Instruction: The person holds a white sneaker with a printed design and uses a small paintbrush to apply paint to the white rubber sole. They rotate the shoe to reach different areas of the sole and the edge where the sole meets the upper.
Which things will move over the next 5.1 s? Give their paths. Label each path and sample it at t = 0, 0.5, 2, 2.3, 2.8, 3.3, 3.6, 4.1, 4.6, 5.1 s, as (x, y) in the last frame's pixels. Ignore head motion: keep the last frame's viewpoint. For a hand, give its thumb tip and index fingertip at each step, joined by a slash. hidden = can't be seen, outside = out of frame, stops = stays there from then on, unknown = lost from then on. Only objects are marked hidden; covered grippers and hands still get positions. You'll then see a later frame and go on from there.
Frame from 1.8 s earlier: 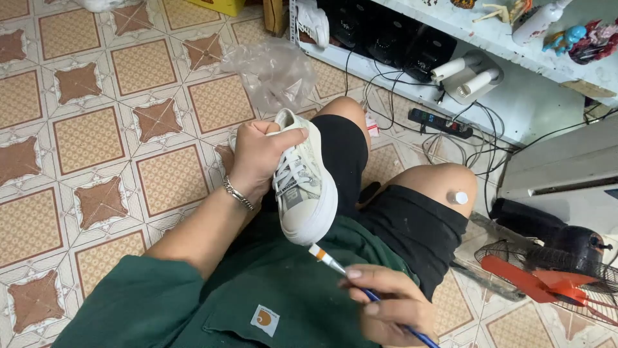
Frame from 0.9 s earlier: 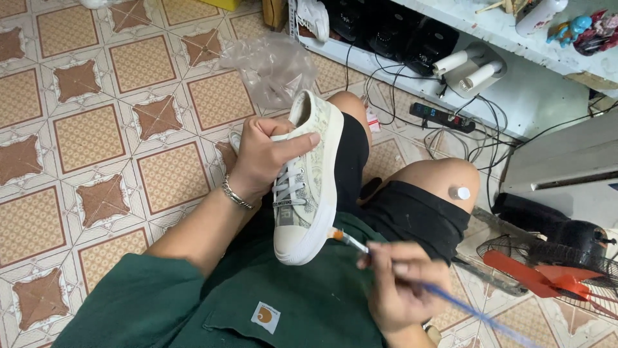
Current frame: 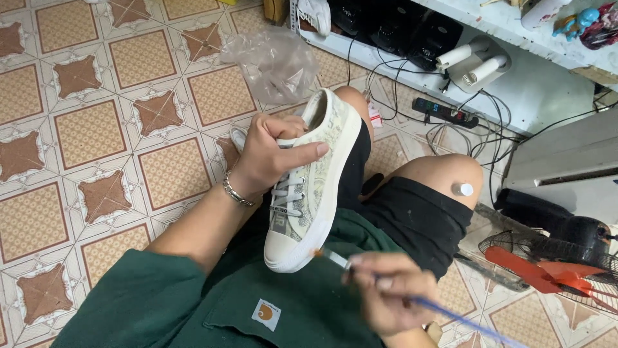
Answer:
white printed sneaker: (311, 182) (310, 190) (313, 199) (314, 201) stops
blue-handled paintbrush: (417, 300) (447, 289) (445, 286) (455, 287) (447, 300) (434, 299) (440, 296) (444, 285) (440, 289) (426, 298)
left hand: (327, 148)/(273, 155) (331, 162)/(275, 161) (335, 175)/(279, 159) (339, 178)/(282, 161) (342, 182)/(285, 162) (339, 182)/(284, 160) (340, 183)/(289, 174) (342, 185)/(288, 167) (343, 184)/(288, 168) (343, 183)/(288, 161)
right hand: (361, 277)/(386, 285) (381, 256)/(400, 269) (379, 245)/(398, 264) (378, 246)/(400, 262) (362, 267)/(384, 276) (370, 270)/(391, 284) (369, 268)/(389, 279) (367, 248)/(387, 261) (361, 256)/(380, 265) (356, 272)/(380, 279)

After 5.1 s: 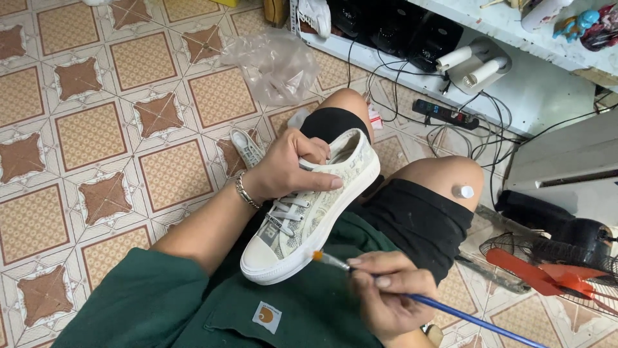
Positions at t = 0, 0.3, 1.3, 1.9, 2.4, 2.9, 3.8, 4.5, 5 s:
white printed sneaker: (312, 207) (312, 207) (312, 196) (306, 188) (305, 183) (304, 175) (303, 175) (301, 175) (271, 125)
blue-handled paintbrush: (428, 302) (428, 299) (435, 295) (433, 292) (425, 301) (373, 302) (383, 296) (464, 285) (573, 271)
left hand: (344, 186)/(289, 164) (344, 186)/(289, 164) (341, 168)/(285, 158) (332, 154)/(279, 152) (323, 143)/(276, 147) (312, 134)/(273, 143) (311, 135)/(269, 139) (314, 136)/(272, 149) (265, 120)/(256, 94)
right hand: (357, 275)/(381, 282) (360, 266)/(383, 276) (362, 270)/(382, 274) (364, 259)/(386, 271) (366, 277)/(389, 286) (368, 311)/(358, 306) (418, 322)/(362, 288) (419, 236)/(438, 257) (515, 218)/(542, 234)

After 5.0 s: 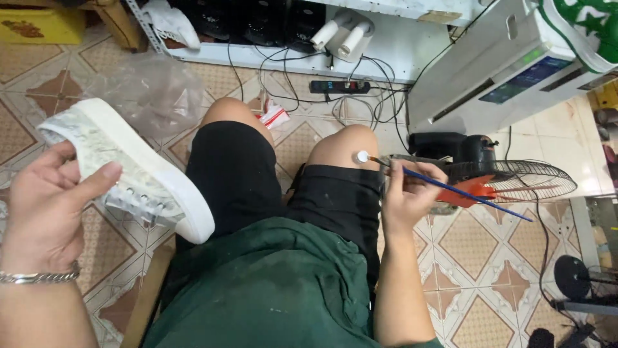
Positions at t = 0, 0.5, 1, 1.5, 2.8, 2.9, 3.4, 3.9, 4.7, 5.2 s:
white printed sneaker: (130, 169) (188, 182) (207, 203) (235, 205) (238, 221) (237, 220) (234, 223) (232, 226) stops
blue-handled paintbrush: (449, 188) (434, 177) (434, 174) (427, 174) (374, 262) (375, 252) (377, 254) (365, 270) (382, 250) (359, 266)
left hand: (116, 168)/(95, 142) (171, 156)/(173, 130) (202, 162)/(212, 143) (243, 161)/(251, 151) (262, 177)/(272, 183) (262, 177)/(271, 186) (258, 180)/(268, 185) (257, 183)/(270, 181) (260, 185)/(269, 193) (259, 185)/(269, 187)
right hand: (397, 162)/(419, 167) (389, 158)/(393, 160) (388, 151)/(395, 156) (395, 167)/(410, 162) (300, 257)/(320, 258) (302, 249)/(318, 254) (314, 233)/(333, 241) (298, 261)/(318, 266) (305, 230)/(325, 241) (306, 249)/(326, 258)

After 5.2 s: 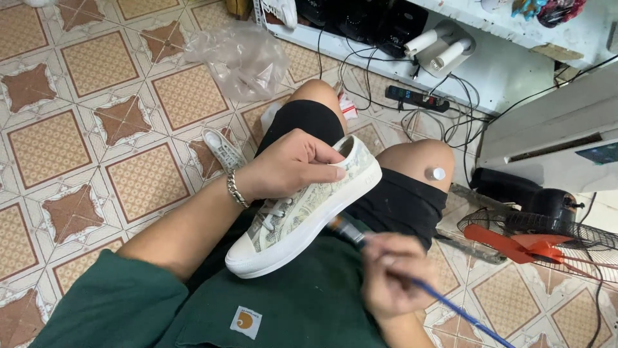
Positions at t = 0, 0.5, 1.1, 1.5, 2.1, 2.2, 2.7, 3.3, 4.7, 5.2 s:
blue-handled paintbrush: (423, 286) (372, 296) (401, 299) (368, 282) (396, 295) (424, 286) (435, 285) (429, 288) (430, 283) (442, 281)
left hand: (344, 174)/(351, 179) (342, 171)/(316, 181) (342, 173)/(315, 182) (342, 174)/(340, 188) (341, 177)/(338, 189) (338, 178)/(341, 190) (338, 180)/(342, 189) (339, 180)/(342, 190) (340, 178)/(339, 193) (340, 178)/(331, 195)
right hand: (371, 250)/(390, 266) (340, 280)/(340, 284) (334, 277)/(352, 286) (339, 256)/(347, 260) (348, 271)/(353, 276) (358, 244)/(372, 253) (363, 238)/(378, 249) (365, 241)/(382, 253) (349, 252)/(365, 259) (358, 230)/(375, 241)

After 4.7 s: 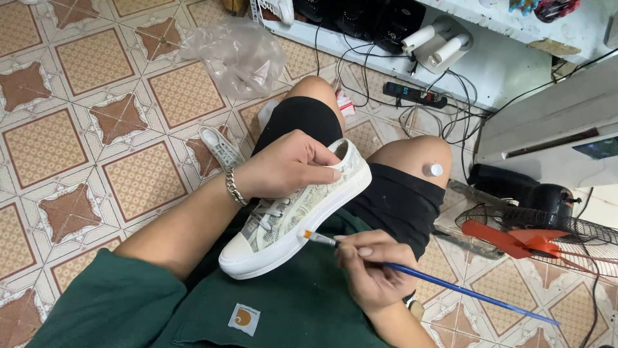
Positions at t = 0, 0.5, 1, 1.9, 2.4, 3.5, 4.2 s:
blue-handled paintbrush: (428, 278) (440, 276) (429, 284) (426, 282) (439, 275) (433, 283) (461, 273)
right hand: (347, 249)/(364, 255) (356, 226)/(373, 237) (351, 239)/(371, 251) (361, 234)/(377, 249) (378, 219)/(393, 233) (364, 233)/(376, 245) (389, 215)/(402, 232)

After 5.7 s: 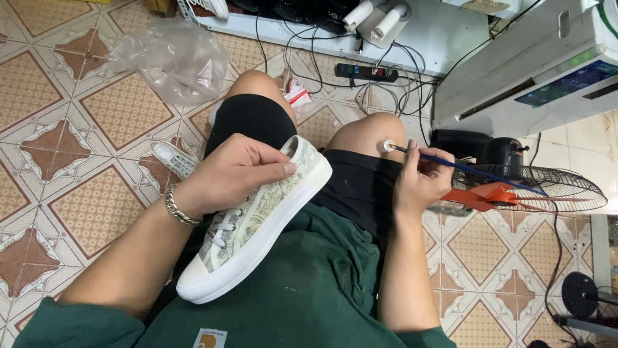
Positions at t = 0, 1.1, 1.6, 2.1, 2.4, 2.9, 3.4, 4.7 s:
white printed sneaker: (256, 219) (251, 220) (249, 222) (247, 221) stops
blue-handled paintbrush: (465, 169) (411, 243) (398, 258) (400, 252) (398, 252) (384, 253) (394, 254) (404, 251)
left hand: (291, 172)/(300, 179) (294, 170)/(249, 180) (295, 173)/(246, 178) stops
right hand: (416, 139)/(424, 152) (347, 210)/(364, 223) (325, 235)/(343, 245) (327, 228)/(347, 242) (323, 228)/(341, 239) (306, 245)/(326, 251) (314, 233)/(335, 245) (337, 214)/(355, 228)

